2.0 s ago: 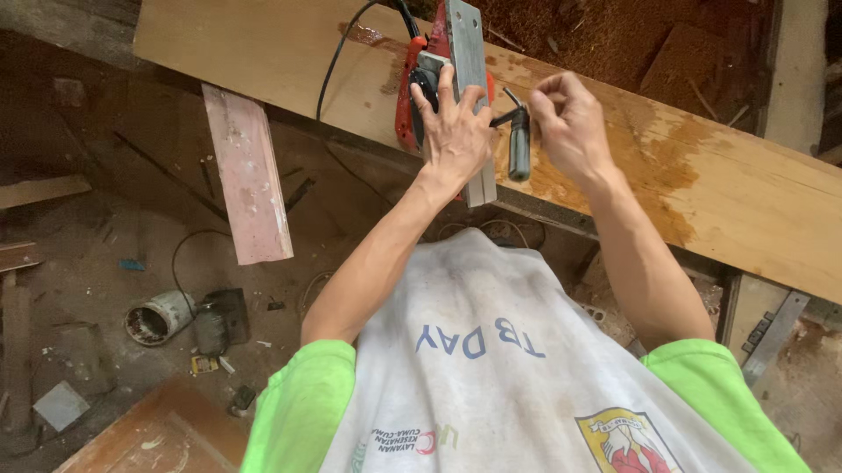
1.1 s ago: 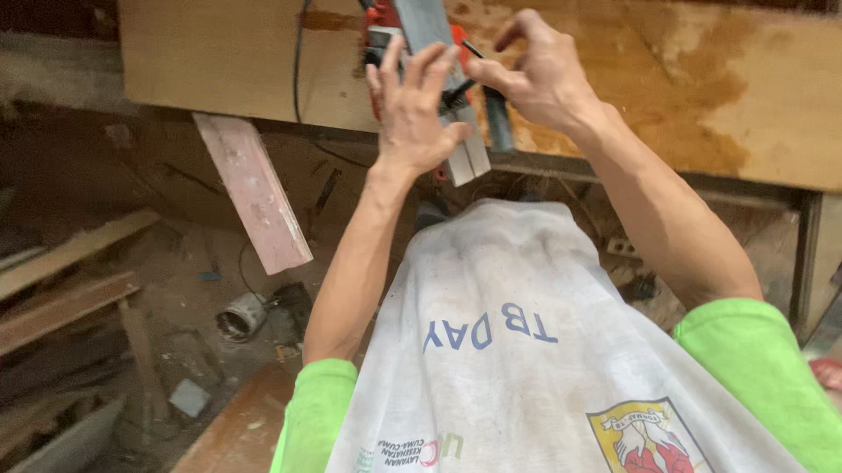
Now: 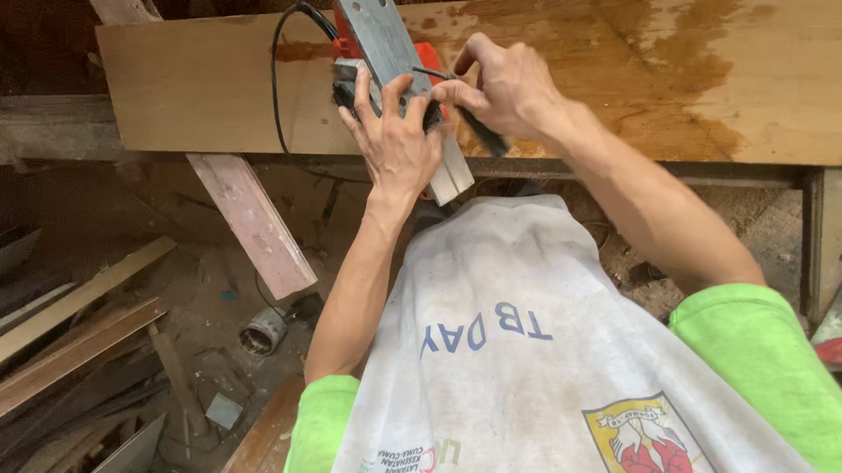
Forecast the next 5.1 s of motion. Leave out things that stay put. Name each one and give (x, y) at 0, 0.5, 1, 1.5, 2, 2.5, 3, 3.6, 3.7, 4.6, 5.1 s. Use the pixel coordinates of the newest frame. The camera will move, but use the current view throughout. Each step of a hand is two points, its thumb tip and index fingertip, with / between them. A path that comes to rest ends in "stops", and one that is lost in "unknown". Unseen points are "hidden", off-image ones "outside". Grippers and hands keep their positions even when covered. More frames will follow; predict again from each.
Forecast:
red electric hand planer: (397, 81) (382, 91) (333, 109) (330, 115) (363, 103) (321, 135) (359, 107) (377, 97) (370, 102) (349, 113) (323, 132)
black socket wrench with screwdriver handle: (471, 118) (426, 102) (436, 93) (440, 132) (445, 64) (447, 103) (438, 138) (443, 73) (456, 84) (439, 71) (569, 15)
left hand: (441, 129)/(428, 108) (440, 124)/(434, 108) (437, 118)/(426, 100) (439, 111)/(433, 88) (397, 118)/(414, 84) (401, 116)/(415, 89) (443, 104)/(444, 94) (444, 113)/(451, 96) (448, 110)/(448, 94) (448, 121)/(410, 48) (461, 111)/(428, 53)
right hand: (444, 95)/(468, 67) (443, 109)/(453, 93) (444, 100)/(448, 65) (477, 117)/(445, 88) (455, 69)/(457, 40) (454, 95)/(459, 71) (468, 130)/(439, 89) (490, 98)/(452, 62) (481, 96)/(467, 63) (455, 91)/(482, 74) (565, 17)/(578, 30)

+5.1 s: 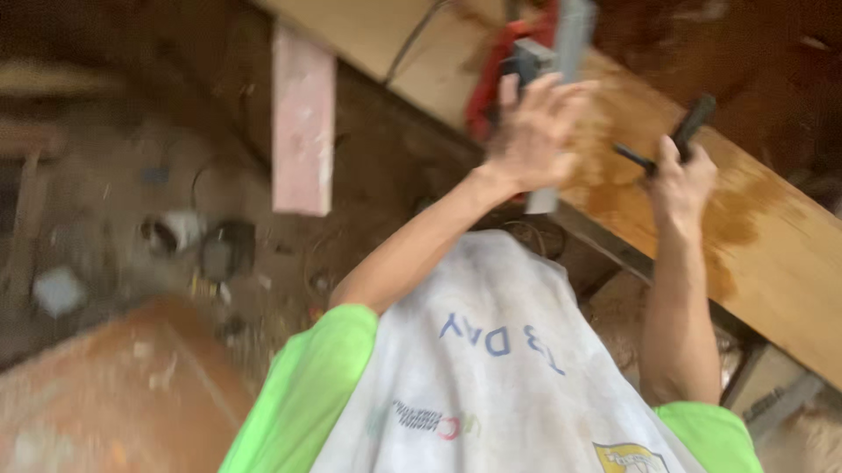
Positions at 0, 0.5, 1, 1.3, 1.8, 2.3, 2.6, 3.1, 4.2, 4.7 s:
red electric hand planer: (537, 85) (396, 177) stops
black socket wrench with screwdriver handle: (680, 141) (585, 92) stops
thin pale wooden stick: hidden hidden hidden (450, 28) (450, 28) (450, 28) (450, 28) (450, 28) (292, 179) (570, 179)
left hand: (566, 152)/(584, 92) (396, 206)/(384, 189) (365, 249)/(357, 239) (311, 291)/(307, 290) (258, 252)/(262, 251) (235, 180)/(239, 177) (240, 149)/(248, 149) (251, 148)/(259, 155) (212, 134)/(233, 127) (343, 132)/(359, 119)
right hand: (666, 141)/(663, 156) (500, 218)/(508, 202) (412, 267)/(417, 259) (313, 252)/(319, 239) (250, 191)/(256, 180) (294, 134)/(305, 131) (335, 140)/(344, 139) (361, 126)/(367, 118) (206, 166)/(206, 140) (448, 158)/(465, 158)

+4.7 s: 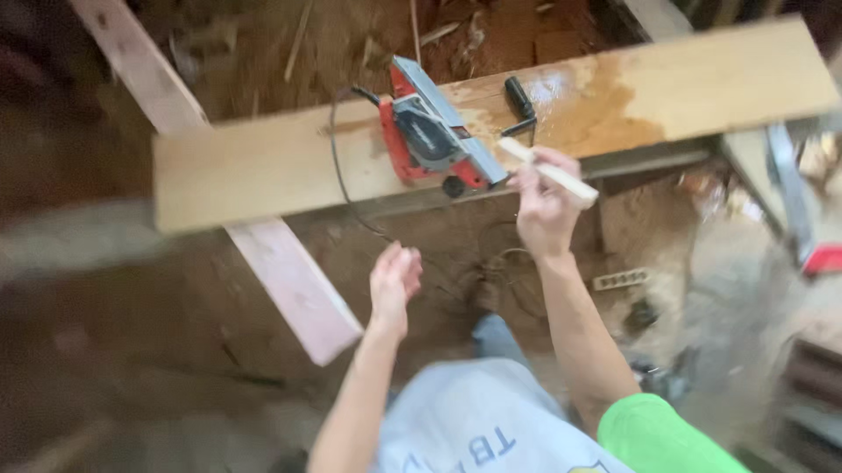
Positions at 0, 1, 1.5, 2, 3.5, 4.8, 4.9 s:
red electric hand planer: (434, 131) (447, 68) (396, 91) (385, 113) (472, 105) (475, 91) (474, 93)
thin pale wooden stick: (547, 171) (503, 113) (425, 83) (448, 80) (522, 80) (466, 84) (459, 84)
left hand: (409, 255)/(402, 245) (426, 108)/(392, 107) (344, 137)/(376, 136) (343, 152)/(343, 148) (437, 132)/(431, 134) (442, 133)/(439, 131) (442, 132)/(438, 130)
right hand: (526, 167)/(540, 153) (491, 87)/(482, 94) (419, 69)/(417, 84) (424, 79)/(423, 90) (513, 107)/(505, 116) (484, 115)/(482, 109) (486, 115)/(487, 106)

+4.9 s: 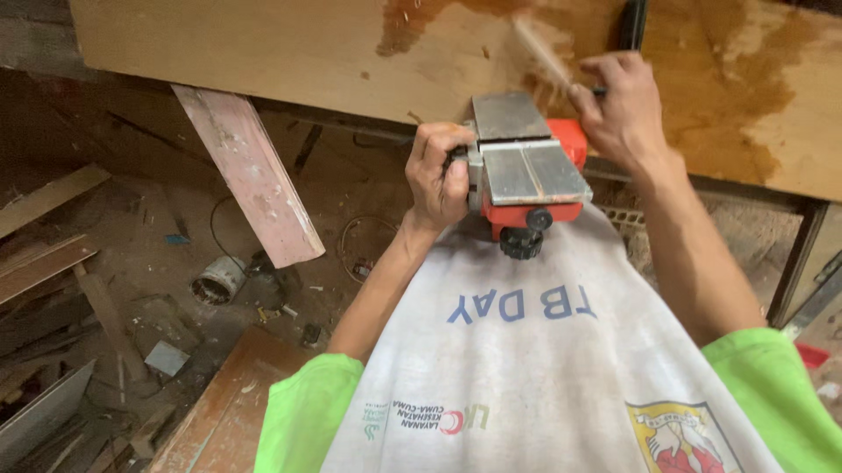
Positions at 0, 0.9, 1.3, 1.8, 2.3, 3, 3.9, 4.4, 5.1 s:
red electric hand planer: (524, 171) (406, 236) (348, 126) (386, 59) (391, 65) (408, 66) (397, 78) stops
black socket wrench with screwdriver handle: (630, 32) (630, 32) (630, 32) (630, 32) (630, 32) (630, 32) (505, 99) (488, 108) (480, 111)
thin pale wooden stick: (545, 55) (516, 180) stops
left hand: (463, 161)/(466, 137) (346, 267)/(337, 214) (327, 174)/(278, 120) (385, 93)/(342, 38) (391, 109)/(355, 47) (398, 103)/(373, 45) (393, 102)/(367, 50) stops
right hand: (578, 81)/(589, 65) (421, 170)/(405, 137) (379, 74)/(372, 12) (439, 77)/(444, 71) (428, 89)/(438, 86) (486, 62)/(486, 56) (504, 33)/(486, 100) (455, 57)/(454, 94) (447, 64)/(453, 97)

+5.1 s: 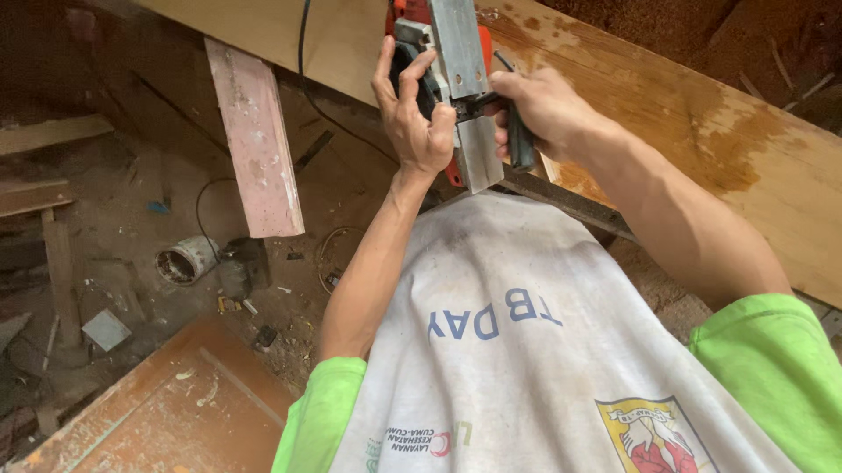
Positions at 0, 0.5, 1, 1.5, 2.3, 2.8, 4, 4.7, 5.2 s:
red electric hand planer: (447, 79) (449, 79) (449, 81) (446, 81) (451, 84) (452, 88) (456, 93) stops
black socket wrench with screwdriver handle: (516, 124) (527, 129) (511, 138) (539, 125) (560, 119) (614, 127) stops
left hand: (438, 107)/(429, 56) (438, 108)/(429, 55) (439, 111)/(431, 59) (438, 111)/(430, 58) (441, 113)/(434, 61) (443, 120)/(438, 64) (442, 115)/(440, 67) stops
right hand: (495, 80)/(494, 109) (497, 83)/(496, 113) (483, 95)/(484, 124) (509, 86)/(513, 113) (531, 79)/(532, 104) (527, 120)/(516, 107) (492, 114)/(488, 106) (493, 113)/(492, 103) (496, 110)/(495, 103)

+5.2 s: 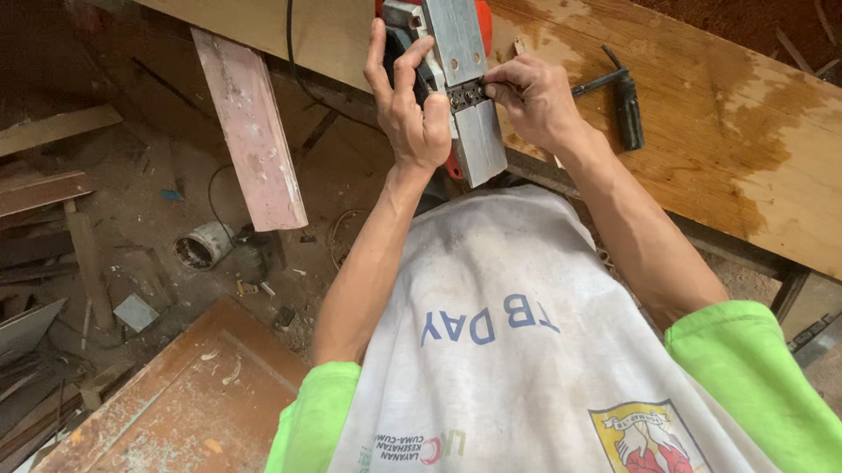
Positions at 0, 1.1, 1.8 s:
red electric hand planer: (445, 72) (436, 71) (429, 65)
right hand: (489, 88)/(488, 79) (469, 100)/(465, 85) (458, 93)/(459, 87)

